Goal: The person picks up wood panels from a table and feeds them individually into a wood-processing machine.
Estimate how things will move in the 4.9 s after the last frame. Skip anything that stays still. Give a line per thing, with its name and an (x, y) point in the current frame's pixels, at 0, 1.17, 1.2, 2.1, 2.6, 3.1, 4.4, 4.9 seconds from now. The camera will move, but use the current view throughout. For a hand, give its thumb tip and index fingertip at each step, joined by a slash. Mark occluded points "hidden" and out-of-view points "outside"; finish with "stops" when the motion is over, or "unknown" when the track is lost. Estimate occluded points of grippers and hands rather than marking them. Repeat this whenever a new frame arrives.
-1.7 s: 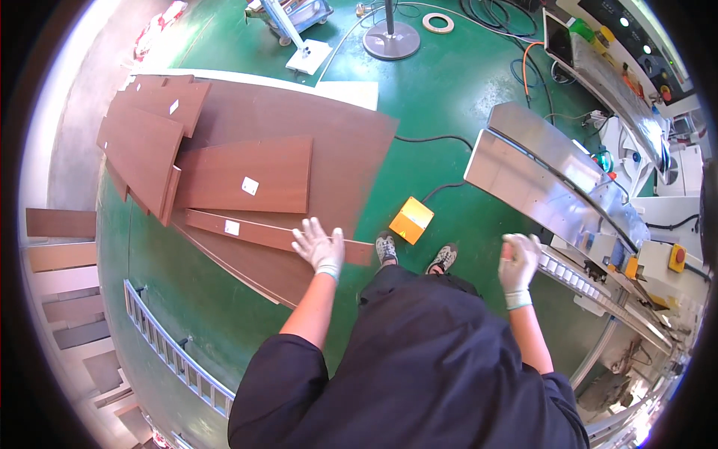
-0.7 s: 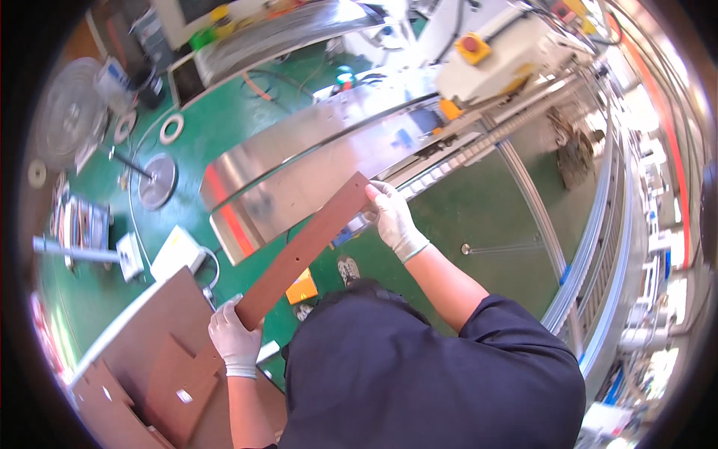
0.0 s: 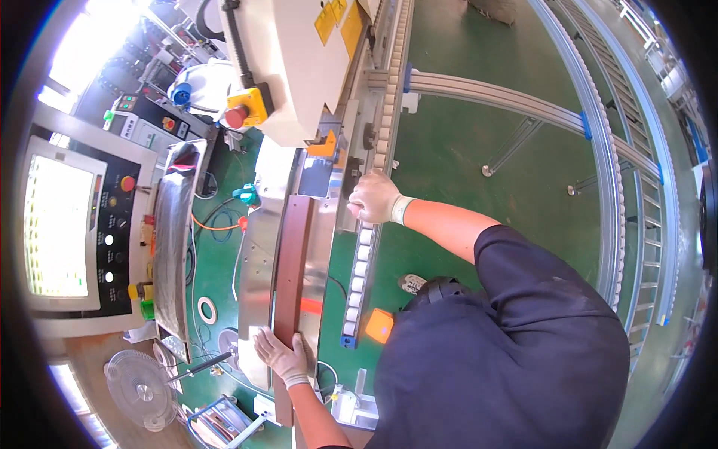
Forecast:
narrow brown wood strip: (288, 297) (291, 231) (292, 227) (298, 210) (298, 182) hidden hidden hidden
medium rectangular brown wood panel: outside outside outside outside outside outside (375, 446) outside
left hand: (297, 336)/(265, 328) (297, 275)/(273, 263) (297, 269)/(274, 258) (301, 272)/(271, 262) (349, 362)/(323, 356) (368, 446)/outside outside outside
right hand: (354, 207)/(366, 207) (357, 214)/(368, 213) (357, 214)/(368, 213) (360, 206)/(369, 207) (360, 197)/(367, 198) (349, 258)/(351, 249) (343, 409)/(337, 396) (358, 409)/(346, 400)

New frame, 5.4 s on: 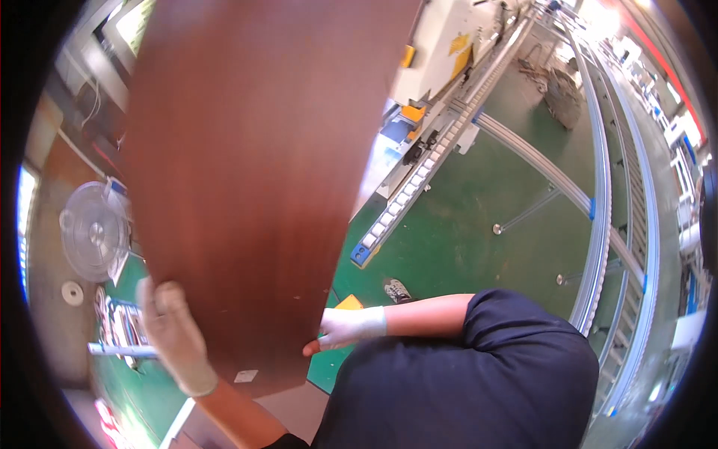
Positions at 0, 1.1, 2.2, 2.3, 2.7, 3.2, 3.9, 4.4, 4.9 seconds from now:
medium rectangular brown wood panel: (252, 180) (386, 197) (402, 139) (416, 135) (430, 122) (446, 108) (469, 85) (469, 85) hidden
left hand: (164, 291)/(158, 281) (318, 243)/(306, 228) (332, 290)/(301, 279) (338, 273)/(312, 264) (332, 239)/(310, 225) (331, 237)/(309, 226) (335, 254)/(311, 240) (332, 360)/(311, 367) (384, 427)/(367, 436)
right hand: (309, 351)/(303, 339) (416, 223)/(396, 232) (436, 150)/(439, 167) (441, 145)/(444, 159) (415, 180)/(421, 196) (429, 154)/(433, 174) (407, 193)/(407, 203) (392, 227)/(398, 236) (382, 382)/(381, 378)

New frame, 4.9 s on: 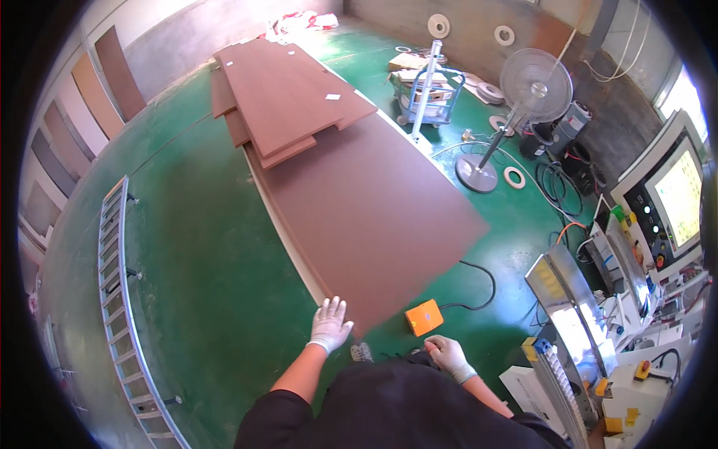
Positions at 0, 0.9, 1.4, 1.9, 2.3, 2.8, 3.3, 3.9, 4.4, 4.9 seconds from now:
long brown wood panel with notched corner: (269, 99) (269, 99) (266, 102) (272, 102) (261, 99) (256, 130) (247, 157) (236, 185) (221, 181) (176, 164)
left hand: (351, 324)/(342, 301) (283, 208)/(282, 208) (270, 157)/(255, 156) (258, 158)/(256, 160) (255, 161)/(251, 160) (265, 252)/(271, 255) (257, 282)/(264, 290) (223, 313)/(226, 322) (192, 290)/(202, 295) (149, 266)/(161, 267)
right hand: (430, 343)/(429, 342) (399, 292)/(396, 301) (398, 293)/(396, 301) (400, 295)/(395, 304) (398, 290)/(394, 301) (361, 214)/(370, 203) (344, 223)/(348, 235) (312, 291)/(317, 302) (277, 296)/(279, 299) (175, 257)/(182, 268)

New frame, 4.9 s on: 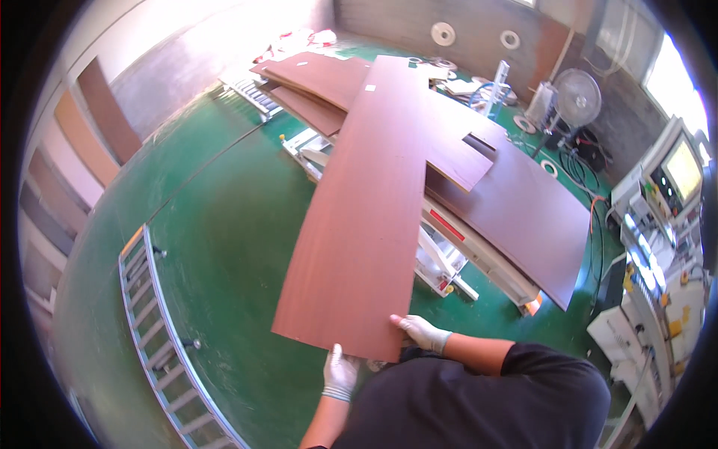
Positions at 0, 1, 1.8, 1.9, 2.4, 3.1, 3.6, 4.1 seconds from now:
long brown wood panel with notched corner: (370, 191) (356, 144) (373, 140) (379, 144) (419, 185) (481, 252) (572, 276) (611, 308)
left hand: (330, 342)/(341, 336) (205, 252)/(204, 266) (343, 127)/(336, 138) (346, 128)/(337, 136) (385, 135)/(374, 133) (460, 171)/(448, 160) (551, 209)/(539, 197) (595, 242)/(586, 232)
right hand: (397, 315)/(393, 326) (380, 172)/(375, 179) (342, 186)/(332, 192) (338, 183)/(330, 191) (385, 229)/(379, 230) (444, 304)/(441, 298) (532, 331)/(522, 319) (575, 354)/(571, 346)

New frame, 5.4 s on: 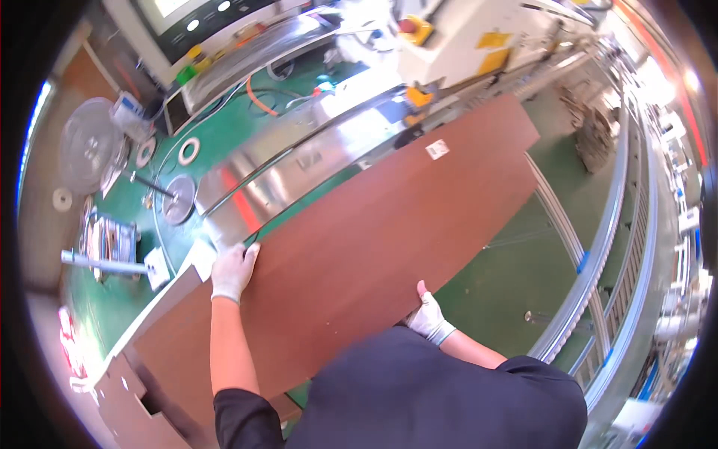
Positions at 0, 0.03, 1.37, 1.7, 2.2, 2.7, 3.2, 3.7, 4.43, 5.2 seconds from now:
long brown wood panel with notched corner: (348, 264) (338, 263) (309, 237) (280, 256) (265, 264) (186, 334) (247, 287) (246, 278) (268, 244) (333, 174)
left hand: (250, 252)/(241, 262) (251, 245)/(241, 255) (200, 347)/(212, 332) (184, 355)/(193, 342) (177, 366)/(184, 355) (193, 386)/(197, 377) (178, 395)/(182, 394) (180, 401)/(182, 399) (178, 380)/(177, 378) (239, 349)/(225, 341)
right hand: (420, 281)/(396, 282) (421, 279)/(396, 280) (404, 271)/(386, 270) (468, 245)/(448, 240) (418, 255)/(400, 254) (451, 222)/(436, 222) (406, 254)/(398, 252) (393, 226)/(385, 224) (397, 214)/(387, 217) (459, 170)/(451, 166)

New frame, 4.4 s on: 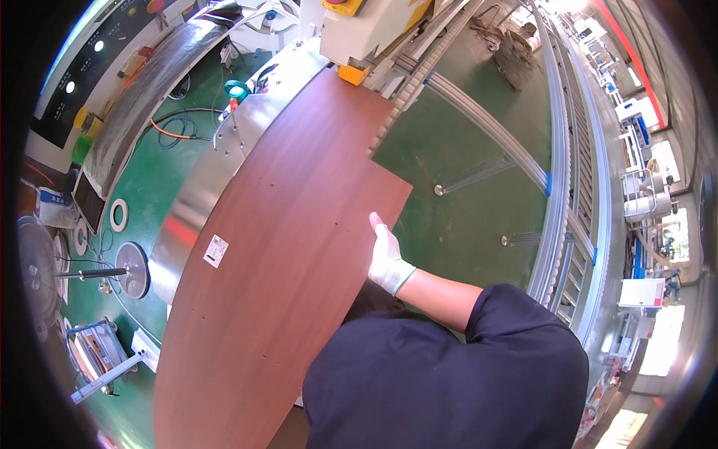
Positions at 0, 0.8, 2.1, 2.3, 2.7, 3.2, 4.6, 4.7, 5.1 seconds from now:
long brown wood panel with notched corner: (258, 309) (304, 217) (377, 131) (386, 124) (361, 144) (370, 134) (419, 97) stops
left hand: outside (274, 404)/(257, 403) (255, 325)/(248, 322) (252, 328)/(248, 324) (258, 370)/(262, 357) (262, 299)/(237, 287) (289, 301)/(263, 291) (269, 383)/(262, 380) outside
right hand: (372, 214)/(359, 217) (416, 142)/(405, 138) (415, 144)/(407, 138) (411, 150)/(404, 144) (409, 157)/(396, 153) (393, 184)/(375, 185) (329, 255)/(327, 262) (283, 267)/(280, 266) (234, 234)/(236, 226)

